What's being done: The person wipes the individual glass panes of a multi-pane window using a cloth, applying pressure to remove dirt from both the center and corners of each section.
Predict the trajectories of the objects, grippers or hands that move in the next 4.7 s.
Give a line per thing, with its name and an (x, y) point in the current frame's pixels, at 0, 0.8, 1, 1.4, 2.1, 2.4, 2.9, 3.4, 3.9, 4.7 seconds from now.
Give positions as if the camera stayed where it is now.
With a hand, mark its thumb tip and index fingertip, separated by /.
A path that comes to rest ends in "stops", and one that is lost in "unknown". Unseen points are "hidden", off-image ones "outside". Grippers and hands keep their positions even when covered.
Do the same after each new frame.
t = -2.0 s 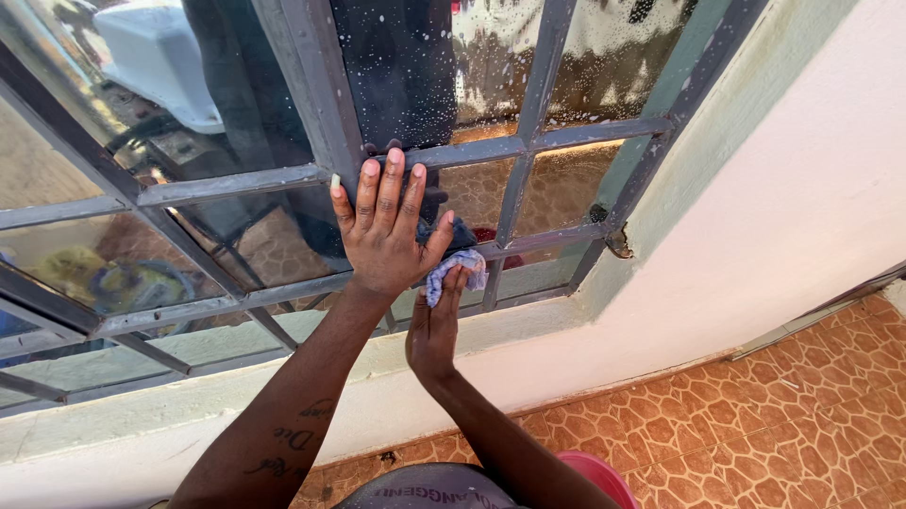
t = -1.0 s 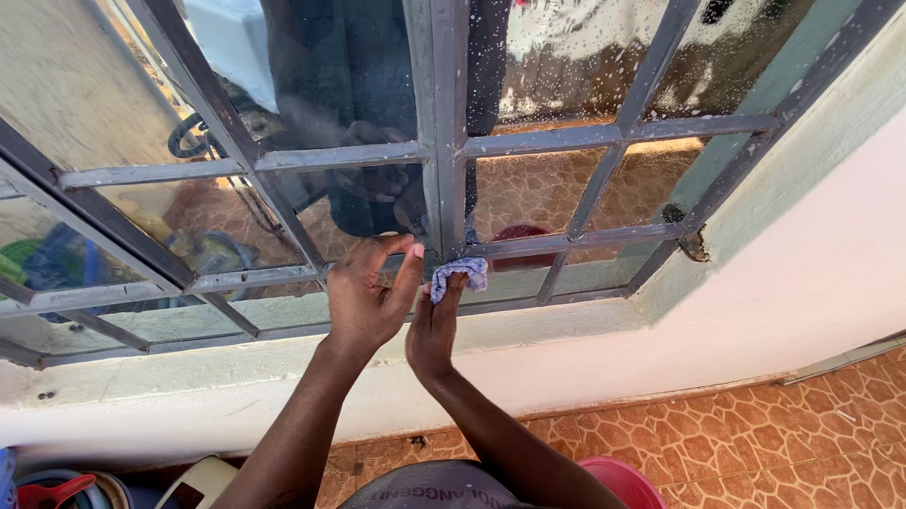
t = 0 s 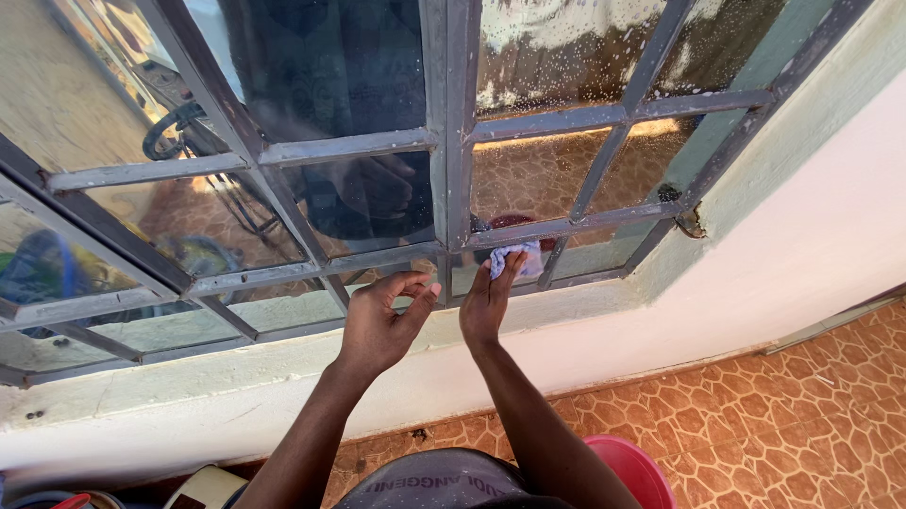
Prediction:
purple and white cloth: (517, 259) (477, 283) (503, 268) (458, 263) (531, 271) (480, 284) (542, 286) (655, 231) (656, 227) (645, 246)
left hand: (434, 295)/(425, 278) (437, 300)/(432, 286) (424, 304)/(420, 293) (419, 304)/(418, 293) (403, 307)/(405, 302) (416, 305)/(415, 300) (456, 306)/(456, 301) (522, 299)/(519, 294) (561, 283)/(555, 280) (574, 294)/(566, 293)
right hand: (489, 268)/(515, 257) (462, 281)/(476, 279) (478, 262)/(509, 264) (432, 279)/(457, 256) (519, 261)/(520, 254) (483, 271)/(476, 265) (565, 280)/(555, 274) (622, 229)/(646, 220) (619, 231)/(644, 217) (627, 248)/(639, 241)

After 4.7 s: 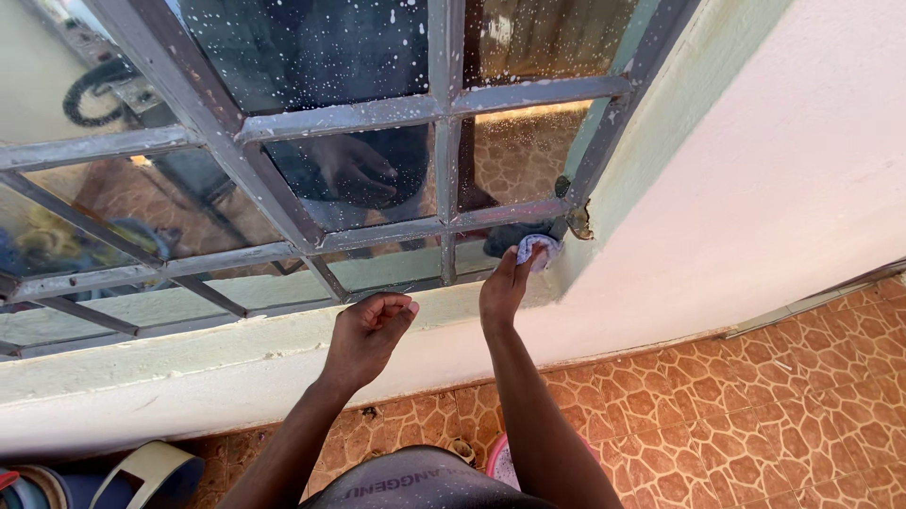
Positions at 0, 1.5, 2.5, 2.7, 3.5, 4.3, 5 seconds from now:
purple and white cloth: (537, 250) (457, 256) (482, 242) (534, 233) (532, 251) (378, 308) (228, 349)
left hand: (412, 312)/(413, 308) (377, 313)/(380, 307) (361, 321)/(365, 313) (362, 324)/(366, 315) (358, 323)/(361, 316) (301, 332)/(304, 323) (204, 342)/(204, 317)
right hand: (513, 253)/(534, 244) (446, 258)/(440, 251) (449, 258)/(471, 236) (498, 238)/(519, 224) (513, 250)/(523, 245) (411, 290)/(395, 282) (230, 322)/(234, 310)

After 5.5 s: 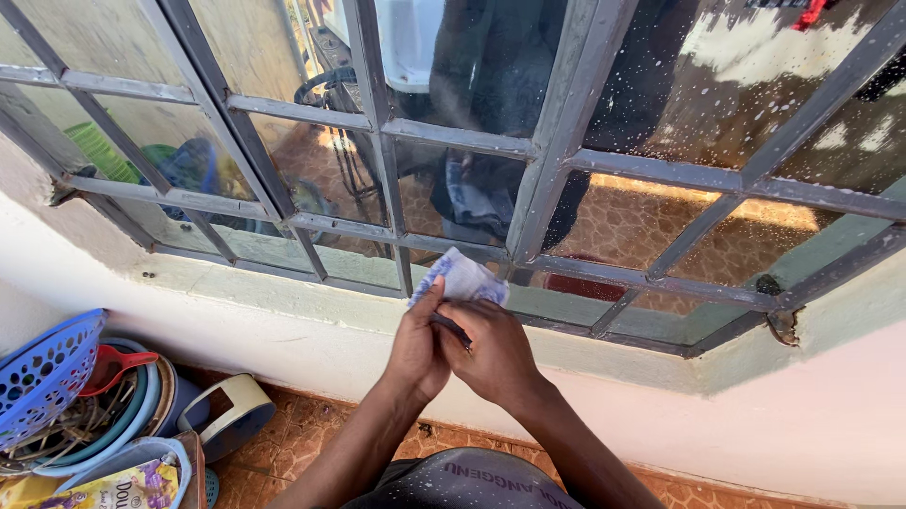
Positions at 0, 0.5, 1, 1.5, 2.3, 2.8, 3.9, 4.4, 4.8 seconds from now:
purple and white cloth: (460, 283) (418, 169) (498, 194) (497, 222) (475, 242) (483, 237) (409, 173) (402, 93) outside
left hand: (437, 277)/(466, 283) (483, 188)/(438, 151) (523, 230)/(507, 186) (520, 258)/(515, 216) (502, 272)/(485, 235) (519, 271)/(508, 230) (458, 201)/(426, 162) (468, 124)/(413, 64) (563, 55)/outside
right hand: (445, 333)/(443, 315) (496, 292)/(494, 282) (519, 297)/(516, 289) (530, 301)/(526, 293) (539, 296)/(531, 289) (530, 297)/(522, 290) (510, 296)/(502, 290) (496, 292)/(491, 286) (479, 292)/(473, 289)

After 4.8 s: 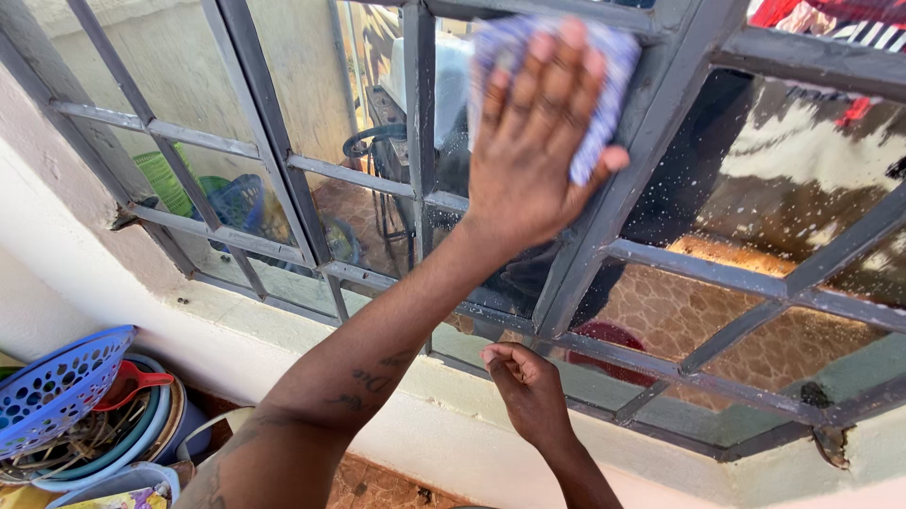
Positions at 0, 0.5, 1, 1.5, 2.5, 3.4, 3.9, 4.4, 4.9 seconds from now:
purple and white cloth: (552, 88) (577, 122) (568, 141) (556, 167) (538, 188) (434, 114) (527, 168) (514, 212) (489, 228)
left hand: (585, 148)/(545, 68) (634, 198)/(616, 105) (609, 209)/(607, 125) (611, 226)/(603, 138) (553, 235)/(573, 181) (463, 160)/(455, 95) (519, 208)/(563, 161) (509, 245)/(554, 212) (472, 270)/(500, 226)
right hand: (491, 356)/(486, 352) (502, 337)/(498, 329) (565, 257)/(566, 246) (659, 32)/outside (647, 34)/outside (646, 43)/outside (651, 37)/outside (644, 47)/outside (638, 64)/(640, 0)

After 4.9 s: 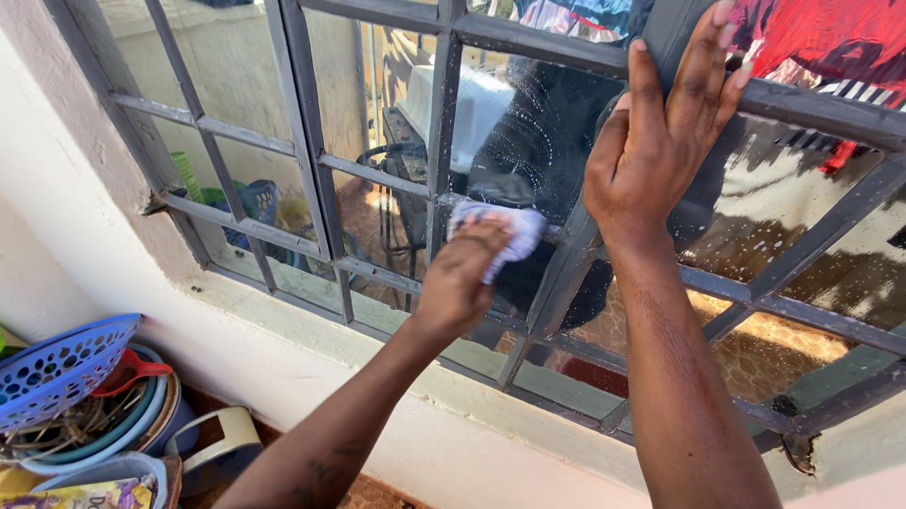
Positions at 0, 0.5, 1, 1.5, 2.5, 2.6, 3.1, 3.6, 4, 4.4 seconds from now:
purple and white cloth: (497, 233) (443, 154) (432, 148) (401, 118) (428, 108) (433, 54) (457, 64) (392, 146) (463, 197) (461, 203)
left hand: (480, 270)/(507, 231) (491, 194)/(467, 150) (453, 175)/(440, 119) (411, 142)/(406, 89) (460, 141)/(442, 85) (478, 95)/(445, 38) (489, 84)/(460, 25) (421, 164)/(382, 123) (472, 211)/(456, 162) (471, 220)/(461, 176)
right hand: (632, 98)/(634, 46) (545, 148)/(564, 97) (538, 155)/(559, 115) (539, 154)/(559, 119) (544, 165)/(563, 132) (543, 168)/(562, 135) (549, 167)/(564, 134) (549, 170)/(569, 136) (559, 168)/(582, 138) (561, 168)/(583, 141)

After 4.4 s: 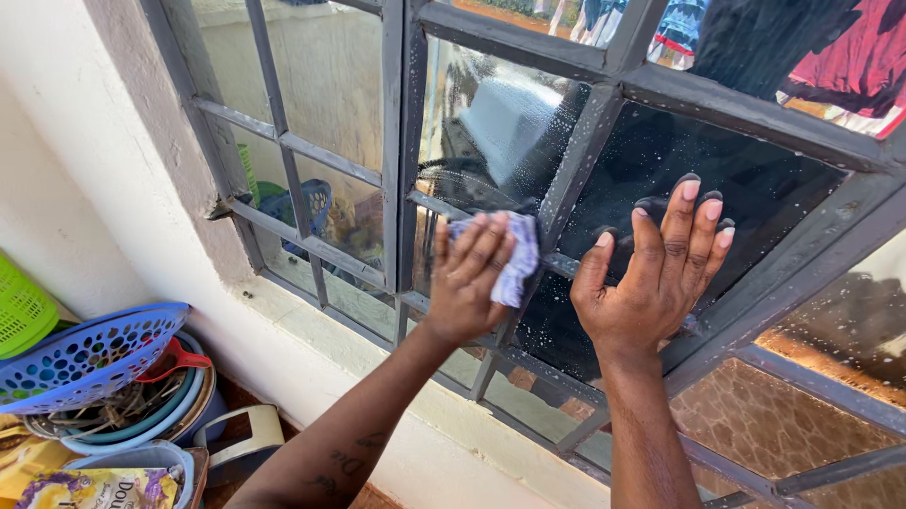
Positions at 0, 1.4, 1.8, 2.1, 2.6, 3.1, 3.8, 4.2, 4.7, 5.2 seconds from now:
purple and white cloth: (497, 252) (472, 284) (466, 303) (429, 277) (426, 293) (447, 310) (480, 345) (459, 322) (515, 294) (500, 307)
left hand: (505, 271)/(500, 224) (491, 315)/(487, 272) (480, 319)/(471, 279) (452, 289)/(424, 254) (450, 307)/(427, 274) (460, 328)/(454, 293) (487, 383)/(495, 344) (489, 346)/(468, 312) (542, 340)/(536, 296) (521, 345)/(526, 306)
right hand: (611, 237)/(639, 211) (619, 240)/(648, 211) (624, 242)/(649, 213) (624, 244)/(651, 215) (622, 241)/(648, 213) (621, 243)/(645, 215) (614, 240)/(638, 214) (613, 239)/(637, 212) (615, 238)/(634, 216) (615, 303)/(638, 284)

